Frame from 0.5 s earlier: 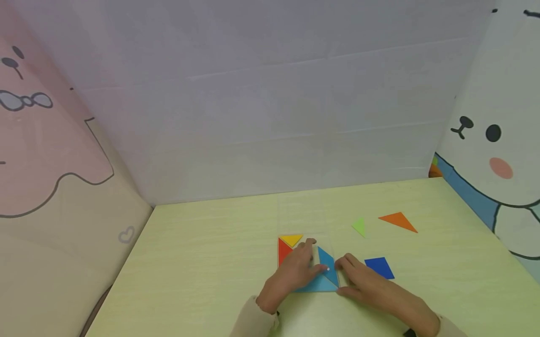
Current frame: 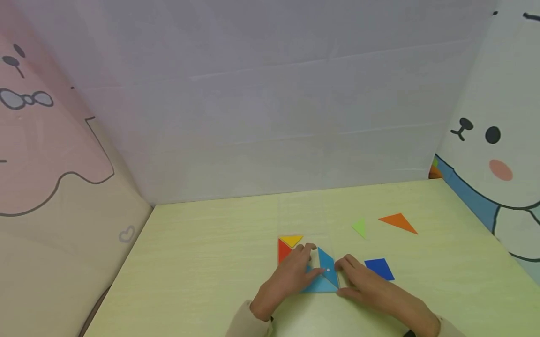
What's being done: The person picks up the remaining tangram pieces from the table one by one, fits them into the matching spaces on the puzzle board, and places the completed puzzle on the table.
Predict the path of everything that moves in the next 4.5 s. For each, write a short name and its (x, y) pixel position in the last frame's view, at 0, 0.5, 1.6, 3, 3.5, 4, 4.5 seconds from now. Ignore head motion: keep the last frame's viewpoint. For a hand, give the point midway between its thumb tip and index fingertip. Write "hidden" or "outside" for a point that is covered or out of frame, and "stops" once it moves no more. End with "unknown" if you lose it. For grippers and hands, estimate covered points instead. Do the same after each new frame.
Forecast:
left hand: (319, 261) (314, 275) (304, 285) stops
right hand: (333, 282) (332, 282) (332, 282) (345, 255) (353, 253) (365, 266) (369, 270)

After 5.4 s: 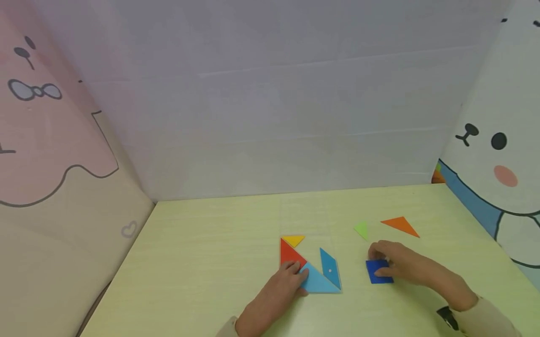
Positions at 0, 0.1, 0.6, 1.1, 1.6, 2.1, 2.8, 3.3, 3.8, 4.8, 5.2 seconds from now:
dark blue square tangram piece: (380, 271) (380, 272) (376, 269) (367, 265) (353, 256) (345, 252) (334, 251) (324, 252) (316, 249) (309, 248) (309, 249)
right hand: (372, 269) (372, 268) (370, 263) (362, 255) (350, 246) (343, 242) (331, 241) (322, 242) (314, 240) (307, 240) (308, 241)

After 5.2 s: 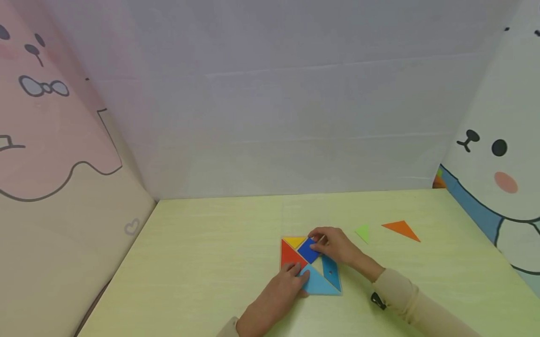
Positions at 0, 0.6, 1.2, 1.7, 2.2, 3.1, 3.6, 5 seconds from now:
right hand: (308, 243) (308, 242) (308, 254) (308, 252) (311, 247) (335, 240) (344, 238) (358, 239)

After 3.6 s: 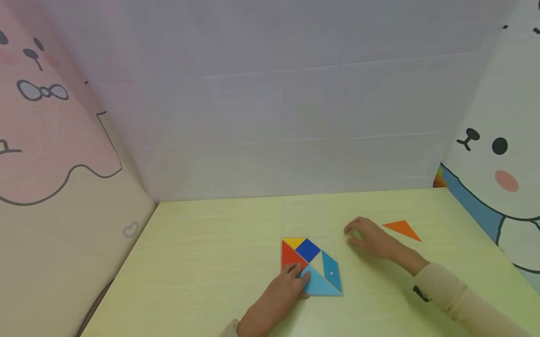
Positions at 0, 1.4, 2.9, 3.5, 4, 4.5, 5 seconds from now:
small light green triangle tangram piece: hidden (365, 235) (360, 238) (357, 240) (354, 240) (350, 242) (344, 244)
right hand: (344, 239) (358, 240) (357, 240) (355, 242) (354, 240) (350, 240) (344, 239)

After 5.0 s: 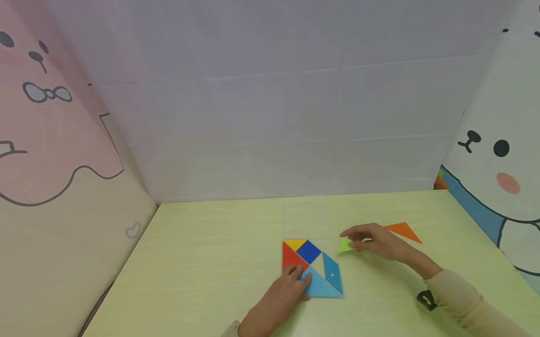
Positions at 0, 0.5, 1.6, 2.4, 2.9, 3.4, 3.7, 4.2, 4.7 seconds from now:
small light green triangle tangram piece: (345, 245) (341, 249) (333, 255) (324, 262) (321, 265) stops
right hand: (345, 240) (341, 244) (330, 248) (319, 255) (317, 258) stops

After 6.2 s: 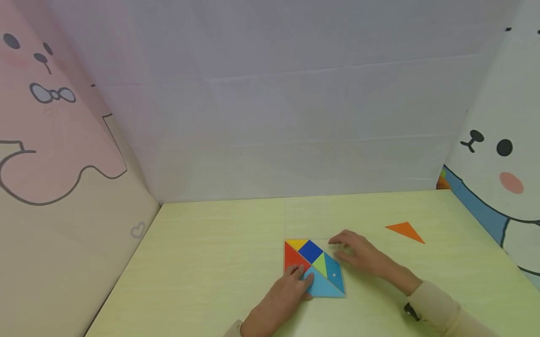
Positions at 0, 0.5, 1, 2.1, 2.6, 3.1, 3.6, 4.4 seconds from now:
right hand: (330, 249) (342, 247) (352, 245) (371, 239) (380, 238) (387, 235) (396, 231) (399, 230)

